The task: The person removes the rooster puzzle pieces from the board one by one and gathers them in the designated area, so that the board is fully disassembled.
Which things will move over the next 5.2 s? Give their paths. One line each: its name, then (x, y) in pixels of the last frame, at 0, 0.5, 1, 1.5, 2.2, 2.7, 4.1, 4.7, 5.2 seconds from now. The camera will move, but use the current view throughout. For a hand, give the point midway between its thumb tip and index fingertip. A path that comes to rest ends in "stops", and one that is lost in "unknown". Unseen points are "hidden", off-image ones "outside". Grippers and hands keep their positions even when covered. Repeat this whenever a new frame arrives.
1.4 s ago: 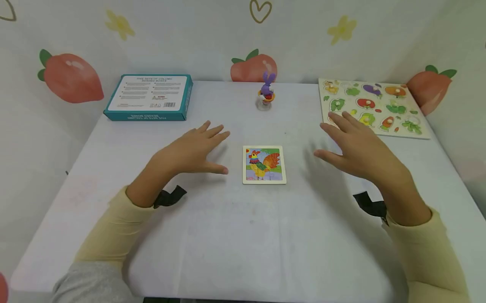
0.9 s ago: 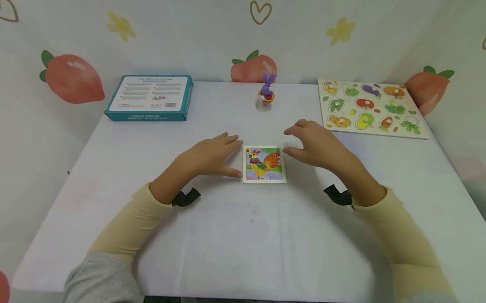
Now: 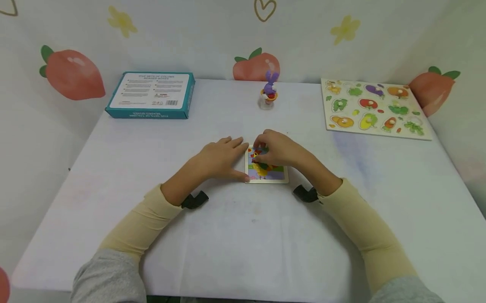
rooster head puzzle piece with red sun: (254, 153) (254, 154) (254, 154) (254, 154) (254, 149) (255, 147) (294, 136) (307, 139) (312, 150)
right hand: (252, 156) (254, 155) (251, 155) (252, 154) (250, 149) (255, 143) (294, 129) (307, 132) (312, 140)

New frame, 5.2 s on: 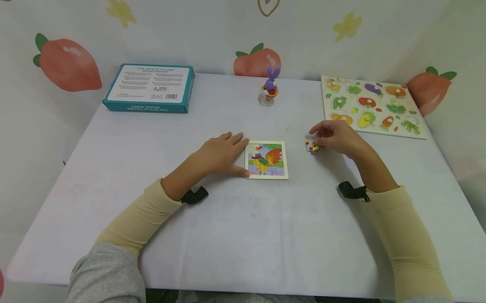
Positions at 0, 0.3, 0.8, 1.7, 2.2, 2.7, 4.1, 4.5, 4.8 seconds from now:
right hand: (312, 137) (311, 139) (312, 139) (273, 146) (264, 149) stops

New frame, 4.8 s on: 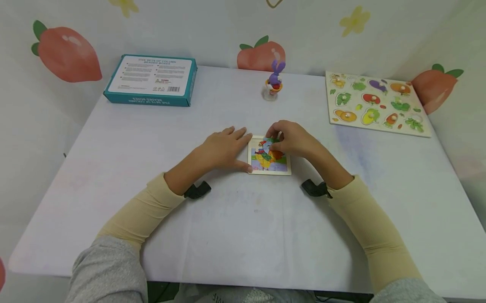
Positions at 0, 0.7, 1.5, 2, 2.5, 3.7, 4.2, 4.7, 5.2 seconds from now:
light blue sky puzzle piece: (267, 144) (266, 143) (286, 132) (304, 132) (324, 133) (338, 145) stops
right hand: (266, 144) (268, 139) (292, 127) (311, 128) (331, 130) (345, 141) (338, 139) (308, 140) (280, 146)

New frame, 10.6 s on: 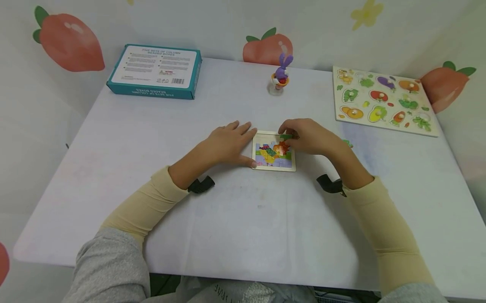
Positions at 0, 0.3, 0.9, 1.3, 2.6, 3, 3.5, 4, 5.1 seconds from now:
green and orange tail puzzle piece: (284, 141) (284, 141) (290, 136) (297, 130) (349, 131) (364, 134) (365, 146) stops
right hand: (281, 139) (283, 139) (290, 130) (300, 125) (352, 126) (366, 131) (367, 143) (367, 144) (293, 146)

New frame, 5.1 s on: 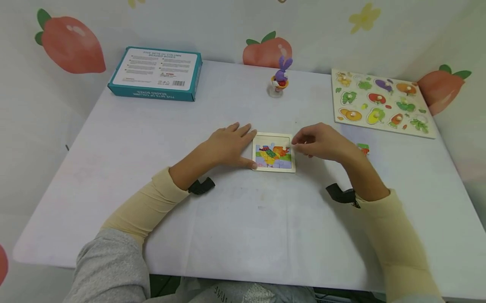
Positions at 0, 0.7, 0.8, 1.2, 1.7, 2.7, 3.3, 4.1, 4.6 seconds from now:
lavender and green rooster chest puzzle piece: (262, 152) (262, 152) (262, 152) (262, 152) (262, 151) (267, 148) (287, 147) (321, 154) (321, 155)
right hand: (293, 147) (265, 152) (264, 152) (263, 152) (263, 151) (268, 145) (290, 143) (325, 150) (324, 152)

